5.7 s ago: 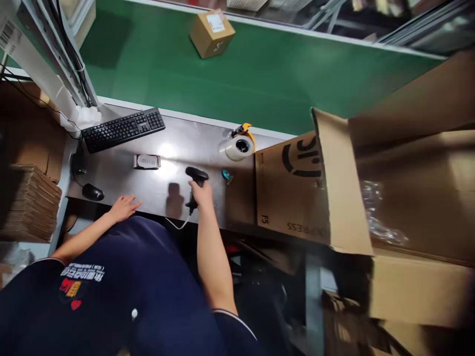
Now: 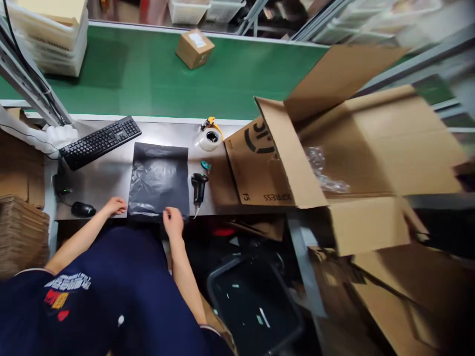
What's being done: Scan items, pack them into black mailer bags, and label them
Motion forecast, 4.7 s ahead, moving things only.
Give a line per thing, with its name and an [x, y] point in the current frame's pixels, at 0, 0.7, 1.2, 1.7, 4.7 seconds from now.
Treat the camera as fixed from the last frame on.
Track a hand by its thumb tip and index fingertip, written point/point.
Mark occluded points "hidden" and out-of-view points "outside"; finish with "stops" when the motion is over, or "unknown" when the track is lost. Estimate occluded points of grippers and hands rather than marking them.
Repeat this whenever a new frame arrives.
black mailer bag: [159, 181] [160, 180] [161, 179] [161, 179] [148, 184]
left hand: [130, 205]/[126, 205] [130, 198]/[136, 188] stops
right hand: [164, 213]/[163, 210] [127, 214]/[126, 213] [127, 216]/[128, 212] [136, 219]/[135, 221] [172, 221]/[165, 210]

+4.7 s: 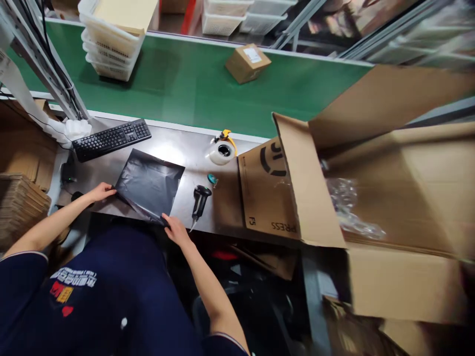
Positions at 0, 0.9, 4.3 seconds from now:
black mailer bag: [149, 185] [154, 177] [149, 183]
right hand: [166, 227]/[161, 215] [180, 180]/[176, 188] unknown

